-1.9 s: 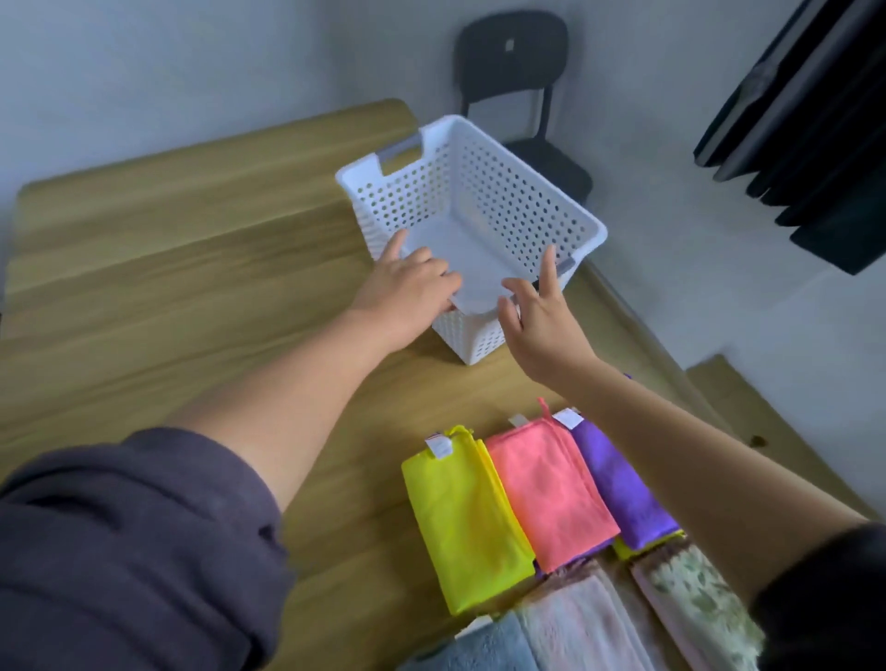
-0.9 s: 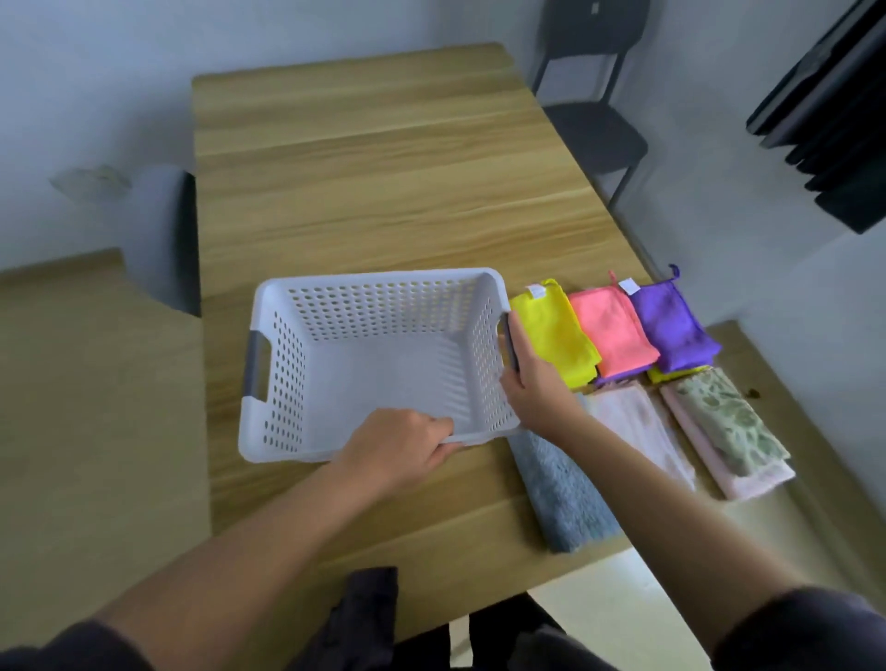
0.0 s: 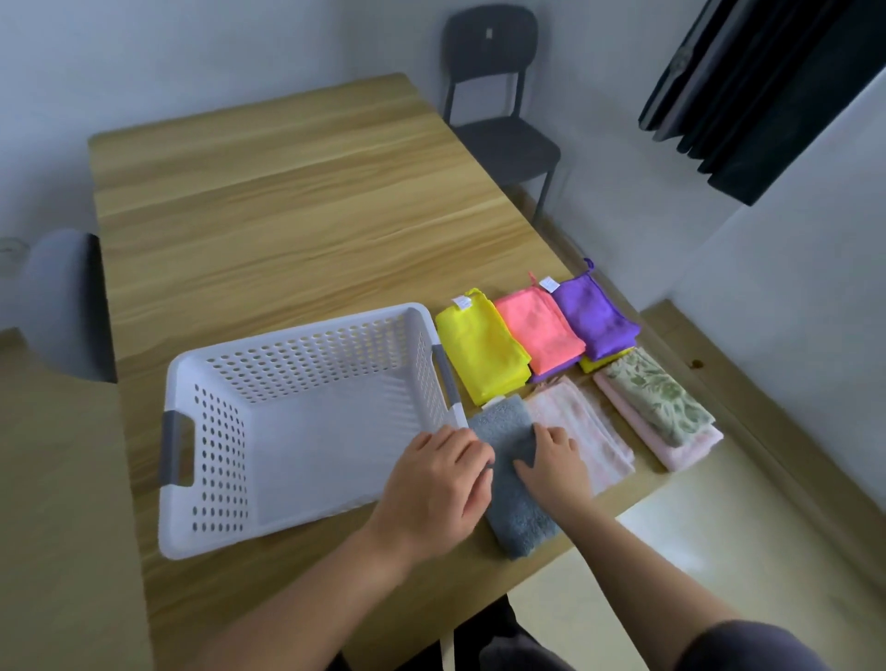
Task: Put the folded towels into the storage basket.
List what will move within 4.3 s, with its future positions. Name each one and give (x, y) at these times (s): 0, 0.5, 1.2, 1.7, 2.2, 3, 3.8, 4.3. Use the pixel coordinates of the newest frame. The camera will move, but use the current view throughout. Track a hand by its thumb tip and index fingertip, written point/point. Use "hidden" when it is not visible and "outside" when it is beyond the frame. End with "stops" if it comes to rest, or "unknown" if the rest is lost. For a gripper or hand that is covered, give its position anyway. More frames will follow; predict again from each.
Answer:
gray folded towel: (512, 477) (512, 477) (514, 496) (519, 497) (542, 436) (336, 434) (343, 467) (329, 459)
pink and white striped towel: (584, 432) (584, 432) (586, 465) (598, 484) (623, 407) (434, 409) (412, 437) (410, 439)
left hand: (485, 465)/(482, 468) (502, 521)/(511, 522) (498, 522)/(506, 502) (523, 497)/(507, 488) (544, 440)/(522, 391) (319, 425)/(308, 407) (317, 476)/(261, 442) (377, 491)/(330, 424)
right hand: (517, 457)/(533, 426) (535, 450)/(539, 424) (584, 482)/(614, 459) (607, 490)/(640, 493) (618, 405)/(642, 408) (448, 414)/(449, 394) (430, 424)/(436, 400) (441, 429)/(453, 395)

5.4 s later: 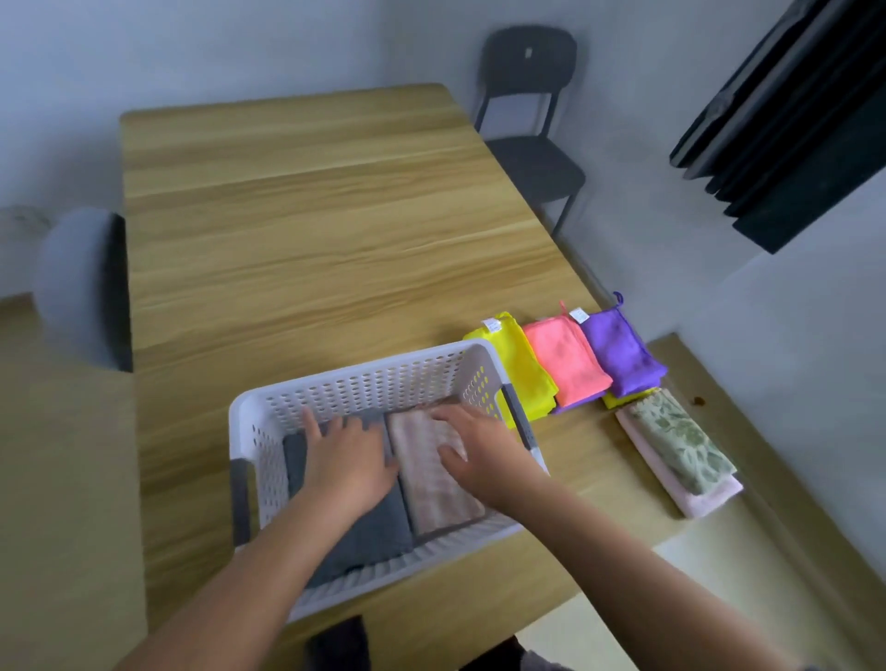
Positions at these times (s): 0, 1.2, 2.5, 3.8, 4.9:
purple folded towel: (622, 353) (631, 336) (575, 321) (451, 464) (433, 443)
yellow folded towel: (626, 398) (639, 388) (509, 283) (326, 483) (314, 480)
left hand: (396, 449)/(374, 428) (630, 357)/(621, 340) (516, 305)/(509, 294) (373, 479)/(320, 429) (388, 502)/(334, 433)
right hand: (440, 444)/(429, 409) (639, 353)/(649, 359) (585, 342)/(576, 318) (465, 464)/(463, 434) (451, 473)/(416, 418)

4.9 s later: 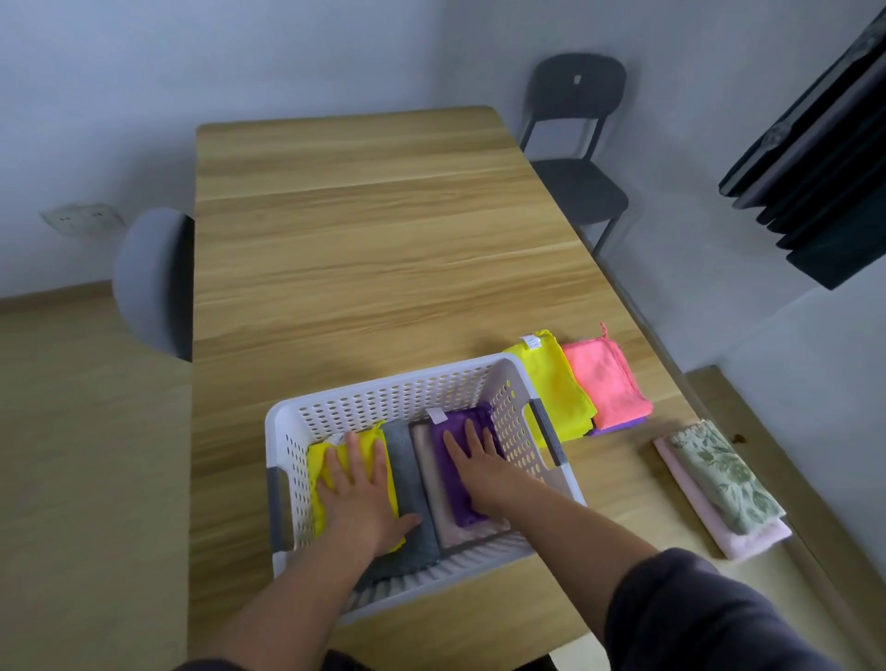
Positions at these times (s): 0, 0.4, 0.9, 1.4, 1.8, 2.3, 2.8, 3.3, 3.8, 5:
coral pink folded towel: (606, 383) (606, 383) (606, 383) (606, 383) (604, 379) (641, 363) (659, 359) (656, 333) (571, 345) (386, 497)
purple folded towel: (619, 426) (619, 426) (619, 426) (619, 426) (627, 423) (655, 405) (631, 358) (635, 292) (511, 323) (335, 476)
left hand: (420, 510)/(372, 437) (422, 508)/(369, 436) (447, 443)/(424, 402) (591, 373)/(593, 359) (596, 407)/(585, 391) (620, 378)/(619, 356) (646, 357)/(637, 356) (629, 305)/(621, 296) (515, 319)/(503, 307) (328, 503)/(329, 445)
right hand: (483, 487)/(451, 430) (473, 497)/(452, 430) (496, 445)/(482, 401) (644, 396)/(627, 376) (631, 390)/(631, 381) (666, 374)/(660, 366) (659, 360)/(667, 366) (652, 336)/(641, 336) (572, 355)/(555, 335) (391, 503)/(391, 478)

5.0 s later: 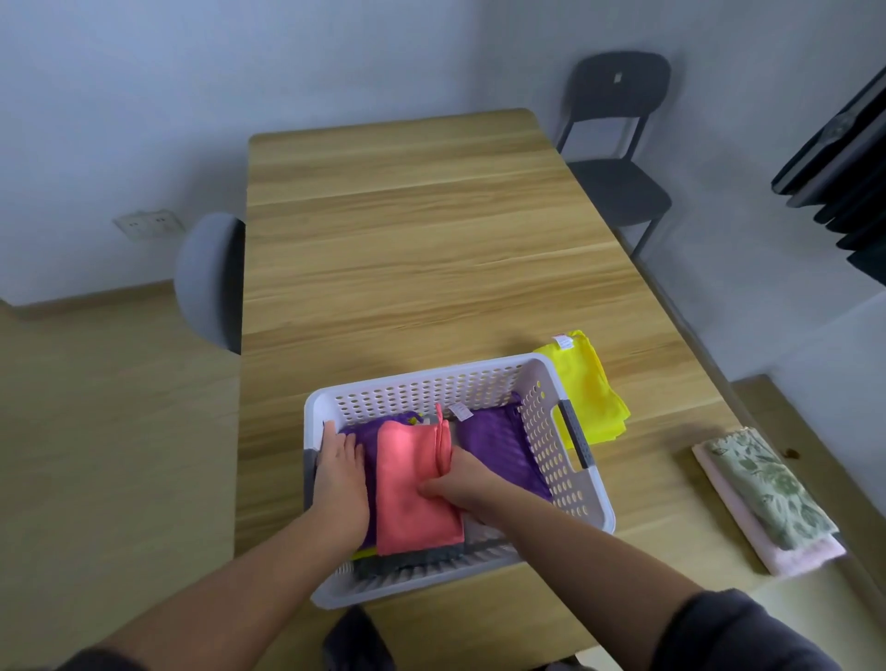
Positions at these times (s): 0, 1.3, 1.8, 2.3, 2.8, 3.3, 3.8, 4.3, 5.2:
coral pink folded towel: (415, 486) (491, 453) (495, 456) (503, 450) stops
green leaf-patterned towel: (770, 487) (770, 487) (770, 487) (770, 487) (770, 487) (770, 487) (762, 474) (763, 474) (578, 407)
pale pink folded towel: (759, 533) (759, 533) (759, 533) (759, 533) (759, 533) (759, 533) (714, 558) (681, 545) (508, 475)
left hand: (361, 488)/(363, 433) (471, 426)/(471, 427) (472, 417)/(472, 420) (447, 522)/(421, 432) (458, 493)/(438, 430) (660, 378)/(651, 364) (729, 466)/(710, 457) (744, 473)/(733, 479) (573, 409)/(538, 383)
right hand: (420, 492)/(420, 469) (526, 450)/(528, 400) (522, 450)/(507, 438) (509, 466)/(469, 417) (506, 463)/(471, 403) (698, 412)/(693, 353) (781, 480)/(778, 448) (771, 472)/(761, 466) (579, 411)/(556, 401)

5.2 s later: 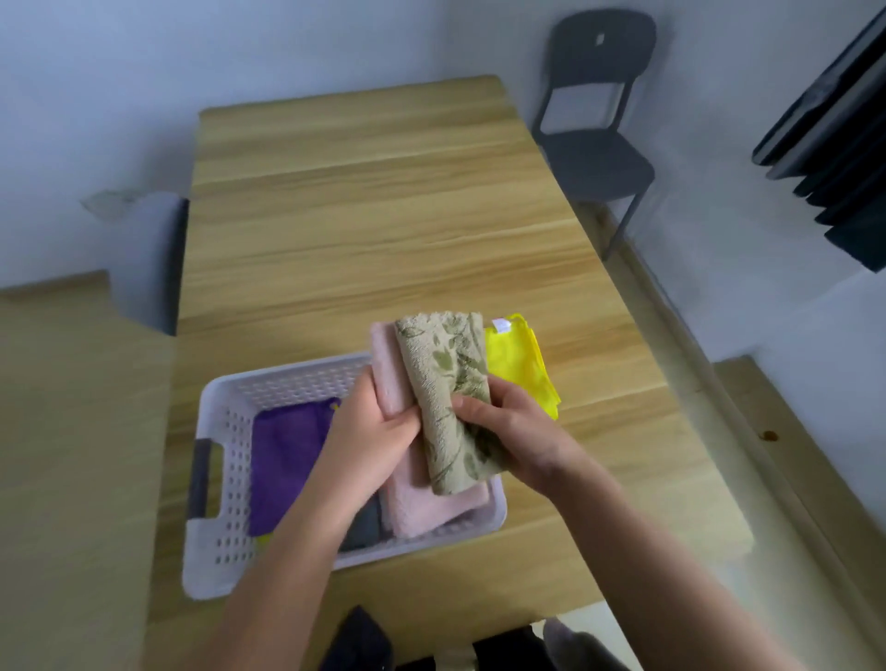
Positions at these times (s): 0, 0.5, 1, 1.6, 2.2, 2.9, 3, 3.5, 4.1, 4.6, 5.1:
green leaf-patterned towel: (450, 398) (300, 449) (296, 443) (383, 434) (351, 452) (349, 431) (349, 431) (349, 431) (349, 431) hidden hidden
pale pink folded towel: (413, 463) (311, 520) (302, 528) (288, 459) (284, 459) (284, 459) (284, 459) (284, 459) (294, 476) (342, 450) (371, 459)
left hand: (441, 401)/(419, 373) (271, 459)/(267, 428) (290, 434)/(290, 422) (331, 496)/(337, 492) (329, 471)/(338, 467) (390, 467)/(367, 408) (391, 467)/(369, 408) (384, 458)/(365, 403) (275, 470)/(252, 444) (319, 421)/(333, 424) (334, 418)/(324, 410)
right hand: (450, 403)/(436, 391) (289, 455)/(300, 448) (283, 449)/(307, 443) (385, 441)/(390, 424) (354, 463)/(363, 464) (406, 478)/(402, 418) (408, 480)/(402, 418) (391, 486)/(404, 421) (301, 477)/(321, 488) (332, 461)/(343, 452) (369, 472)/(387, 474)

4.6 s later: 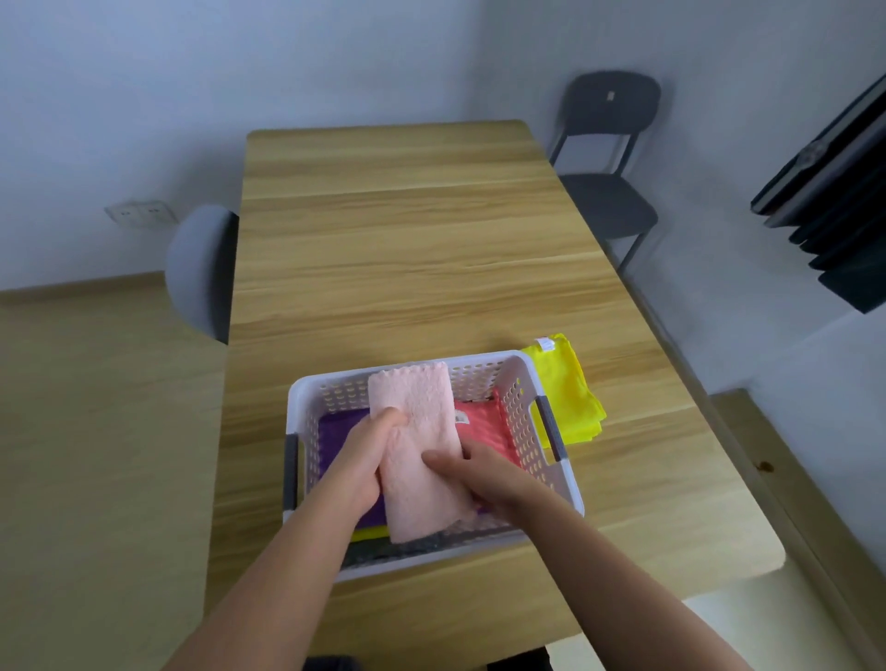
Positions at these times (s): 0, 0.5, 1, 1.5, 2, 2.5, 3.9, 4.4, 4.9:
pale pink folded towel: (419, 450) (437, 462) (437, 459) (426, 460) stops
yellow folded towel: (565, 390) (565, 390) (565, 390) (565, 390) (565, 390) (565, 390) (643, 426) (693, 422) (580, 404)
yellow folded towel: hidden hidden hidden hidden hidden hidden (609, 419) (663, 418) (533, 408)
left hand: (407, 419)/(414, 424) (407, 420)/(392, 413) (414, 456)/(420, 408) (432, 513)/(415, 412) (449, 442)/(440, 403) (553, 356)/(544, 351) (630, 418)/(614, 426) (674, 397)/(676, 398) (545, 382)/(543, 389)
right hand: (420, 457)/(422, 451) (442, 473)/(451, 477) (447, 470)/(472, 476) (449, 511)/(432, 419) (476, 459)/(471, 392) (574, 399)/(571, 360) (659, 426)/(667, 405) (703, 412)/(659, 413) (580, 401)/(557, 392)

